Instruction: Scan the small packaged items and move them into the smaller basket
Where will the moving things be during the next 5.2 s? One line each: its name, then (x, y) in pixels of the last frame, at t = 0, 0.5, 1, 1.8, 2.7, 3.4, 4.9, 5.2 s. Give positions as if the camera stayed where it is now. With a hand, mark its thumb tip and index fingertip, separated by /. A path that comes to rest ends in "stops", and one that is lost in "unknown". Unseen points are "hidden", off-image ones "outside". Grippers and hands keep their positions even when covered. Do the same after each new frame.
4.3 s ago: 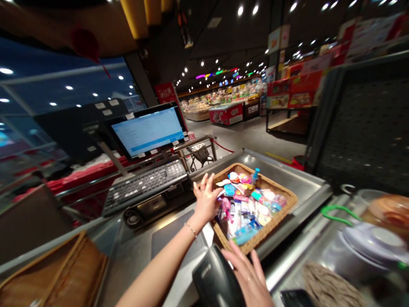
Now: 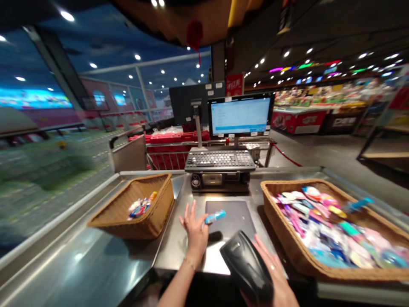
black handheld barcode scanner: (245, 263) (207, 236) (203, 231) (198, 222) (191, 225) (186, 227) (189, 229) (191, 229)
small blue packaged item: (215, 217) (192, 196) (185, 191) (180, 188) (172, 190) (152, 194) hidden hidden
left hand: (203, 223)/(209, 219) (181, 203)/(186, 199) (172, 199)/(178, 194) (168, 195)/(174, 191) (160, 198)/(166, 193) (141, 202)/(146, 197) (138, 200)/(137, 196) (148, 198)/(149, 194)
right hand: (245, 276)/(245, 243) (219, 257)/(209, 223) (211, 245)/(205, 221) (204, 235)/(199, 214) (198, 239)/(193, 216) (193, 238)/(187, 217) (196, 240)/(191, 219) (200, 243)/(194, 218)

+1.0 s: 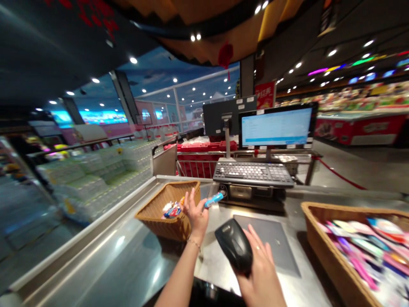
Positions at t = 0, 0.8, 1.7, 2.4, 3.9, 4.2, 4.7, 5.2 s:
black handheld barcode scanner: (234, 244) (229, 233) (222, 235) (217, 235) (219, 238) (222, 239) (230, 240) (241, 244)
small blue packaged item: (214, 200) (210, 196) (203, 197) (185, 198) hidden hidden hidden hidden
left hand: (203, 205)/(208, 202) (199, 201)/(204, 197) (192, 202)/(197, 198) (176, 204)/(180, 200) (174, 201)/(173, 197) (182, 201)/(182, 197) (207, 204)/(208, 199) (233, 210)/(235, 204)
right hand: (243, 261)/(236, 234) (236, 248)/(230, 225) (229, 250)/(223, 225) (224, 249)/(218, 226) (227, 252)/(222, 228) (231, 255)/(224, 228) (242, 261)/(233, 230) (254, 275)/(245, 232)

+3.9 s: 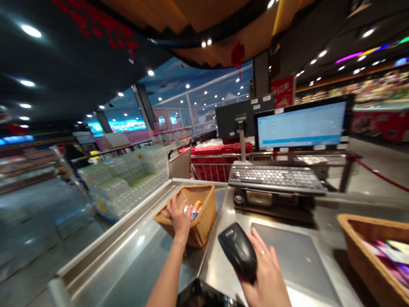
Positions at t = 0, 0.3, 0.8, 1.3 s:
black handheld barcode scanner: (238, 250) (240, 251) (250, 253) (263, 259)
left hand: (189, 206)/(188, 201) (197, 206)/(197, 202) (223, 210)/(223, 204) (252, 218)/(254, 212)
right hand: (247, 266)/(240, 239) (252, 271)/(243, 239) (265, 279)/(253, 242) (281, 298)/(267, 245)

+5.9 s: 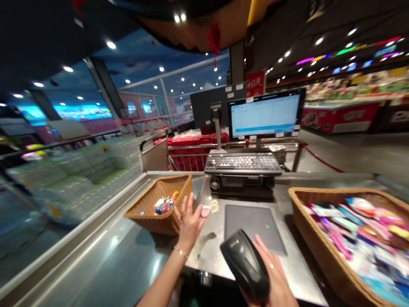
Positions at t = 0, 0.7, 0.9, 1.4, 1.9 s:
small pink and pale yellow packaged item: (210, 208) (193, 197) stops
left hand: (205, 217)/(203, 207) (188, 205)/(187, 197) stops

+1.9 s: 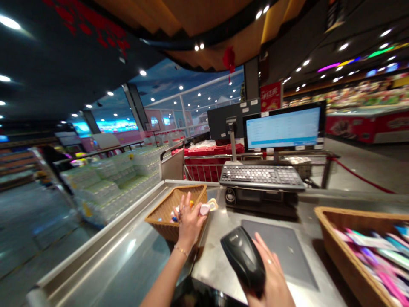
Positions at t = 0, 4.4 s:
black handheld barcode scanner: (243, 258) (252, 267)
left hand: (203, 215)/(202, 206) (211, 210)/(208, 193)
right hand: (254, 278)/(245, 245) (262, 288)/(252, 251)

